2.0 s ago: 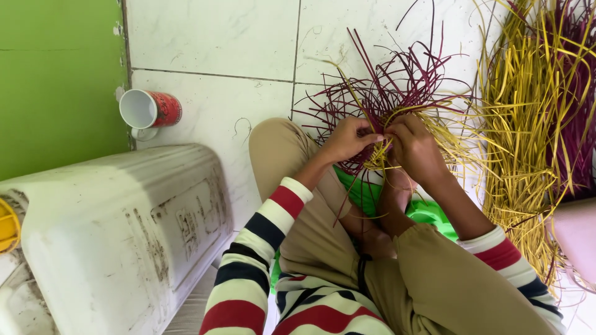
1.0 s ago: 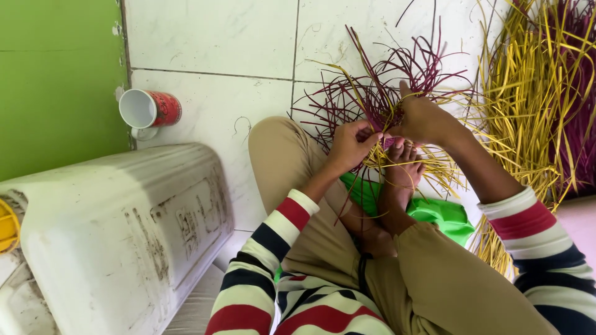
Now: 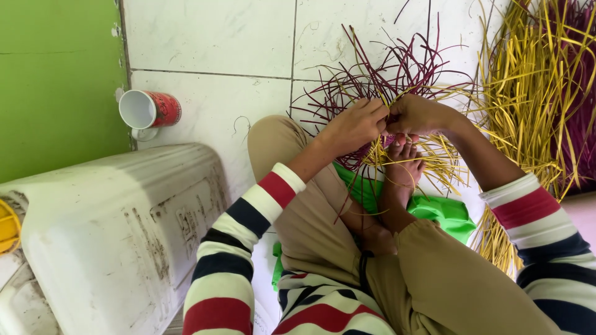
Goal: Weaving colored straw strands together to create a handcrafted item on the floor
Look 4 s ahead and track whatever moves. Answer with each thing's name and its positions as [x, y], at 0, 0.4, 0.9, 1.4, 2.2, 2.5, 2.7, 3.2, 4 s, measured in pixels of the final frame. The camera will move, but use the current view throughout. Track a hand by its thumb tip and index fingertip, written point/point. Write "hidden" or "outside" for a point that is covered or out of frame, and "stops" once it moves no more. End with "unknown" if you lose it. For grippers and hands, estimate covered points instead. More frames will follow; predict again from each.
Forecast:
right hand: [389, 134]/[389, 135] [388, 135]/[392, 136] [386, 139]/[390, 140] [383, 142]/[390, 141] [404, 141]/[408, 130] [393, 140]/[404, 131] [392, 137]/[403, 130] stops

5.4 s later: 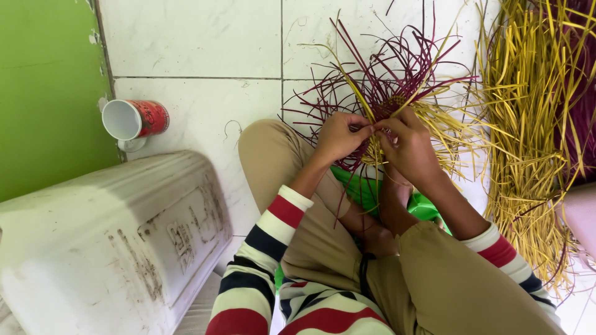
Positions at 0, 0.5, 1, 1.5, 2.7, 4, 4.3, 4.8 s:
right hand: [380, 132]/[379, 127] [383, 136]/[380, 124] [384, 124]/[386, 119] [389, 134]/[382, 132] [383, 137]/[379, 132] [384, 142]/[381, 138] [392, 131]/[388, 124] [395, 116]/[398, 116]

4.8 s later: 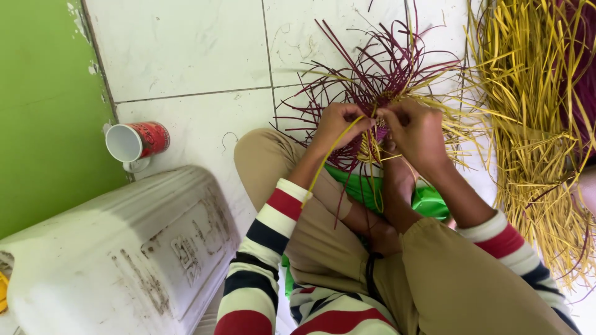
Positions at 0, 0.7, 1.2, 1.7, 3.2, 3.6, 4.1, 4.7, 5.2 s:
maroon and yellow woven straw piece: [376, 115] [376, 128] [383, 114] stops
single yellow straw strand: hidden hidden hidden hidden outside [556, 135] [456, 129] [340, 85] [376, 83]
left hand: [373, 122]/[368, 124] [382, 26]/[361, 41] [301, 52]/[288, 34] [326, 55]/[321, 37] [461, 128]/[467, 121] [494, 157]/[497, 152] [424, 128]/[433, 123] [266, 82]/[264, 75] [381, 130]/[381, 127]
right hand: [383, 113]/[386, 113] [367, 137]/[374, 139] [531, 136]/[528, 134] [556, 116]/[579, 108] outside outside [487, 140]/[475, 137] [401, 100]/[395, 94] [398, 86]/[394, 88]

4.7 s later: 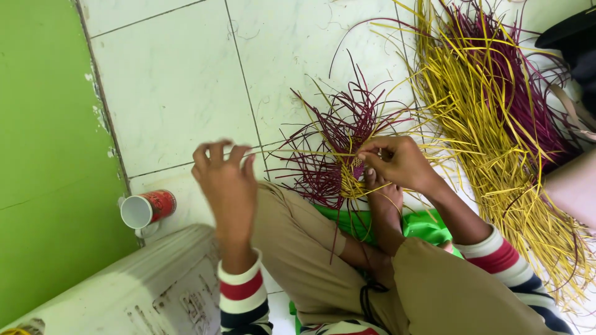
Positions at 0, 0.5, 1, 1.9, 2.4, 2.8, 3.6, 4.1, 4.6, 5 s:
single yellow straw strand: [312, 153] [342, 147] [344, 166] [345, 167] hidden hidden hidden hidden hidden hidden
left hand: [252, 158]/[250, 153] [353, 184]/[353, 181] [320, 179]/[332, 169] [341, 167]/[342, 166] [342, 166]/[343, 166] [344, 167]/[344, 165] [350, 164]/[340, 166] [343, 163]/[339, 169] stops
right hand: [362, 159]/[356, 155] [360, 148]/[357, 149] [359, 163]/[360, 160] [355, 166]/[352, 162] [350, 160]/[350, 161] [359, 168]/[362, 164] [344, 176]/[341, 177] [355, 182]/[358, 178] [355, 179]/[354, 178] [353, 186]/[356, 179]

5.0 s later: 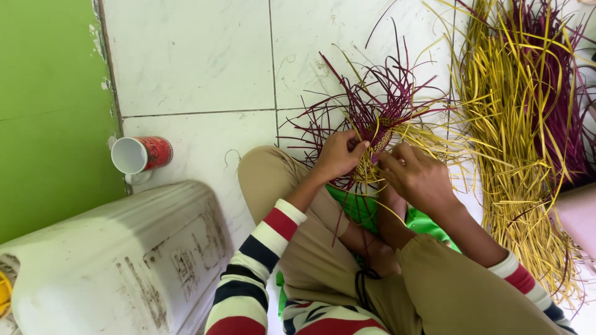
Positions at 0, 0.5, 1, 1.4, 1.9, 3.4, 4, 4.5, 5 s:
left hand: [368, 141]/[361, 148] [371, 143]/[366, 149] [368, 143]/[367, 147] [367, 146]/[366, 149] [366, 148]/[363, 150] [367, 148]/[353, 133] [359, 135]/[358, 141] [364, 148]/[358, 148] [364, 149]/[360, 149]
right hand: [379, 166]/[383, 158] [374, 156]/[375, 155] [378, 141]/[379, 141] [387, 117]/[389, 119] [376, 146]/[379, 127] [372, 148]/[375, 138] [370, 147]/[372, 137] [371, 148]/[373, 138] [379, 130]/[377, 114]

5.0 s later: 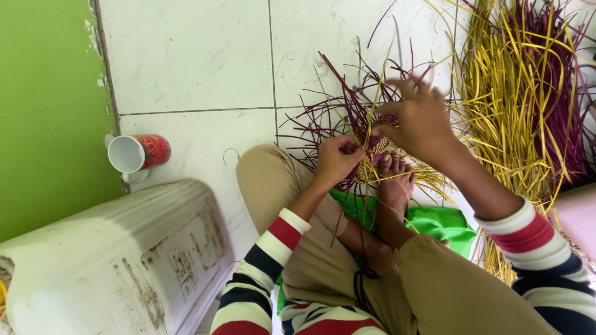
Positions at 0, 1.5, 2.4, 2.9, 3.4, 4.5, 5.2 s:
left hand: [364, 149]/[360, 149] [363, 140]/[363, 139] [370, 146]/[367, 144] [371, 147]/[370, 144] [375, 148]/[366, 143] [374, 142]/[374, 143] [374, 146]/[373, 150]
right hand: [380, 130]/[378, 114] [368, 167]/[360, 161] [372, 158]/[374, 156] [377, 143]/[381, 142] [378, 152]/[377, 150] [449, 175]/[432, 148] [385, 148]/[386, 147]

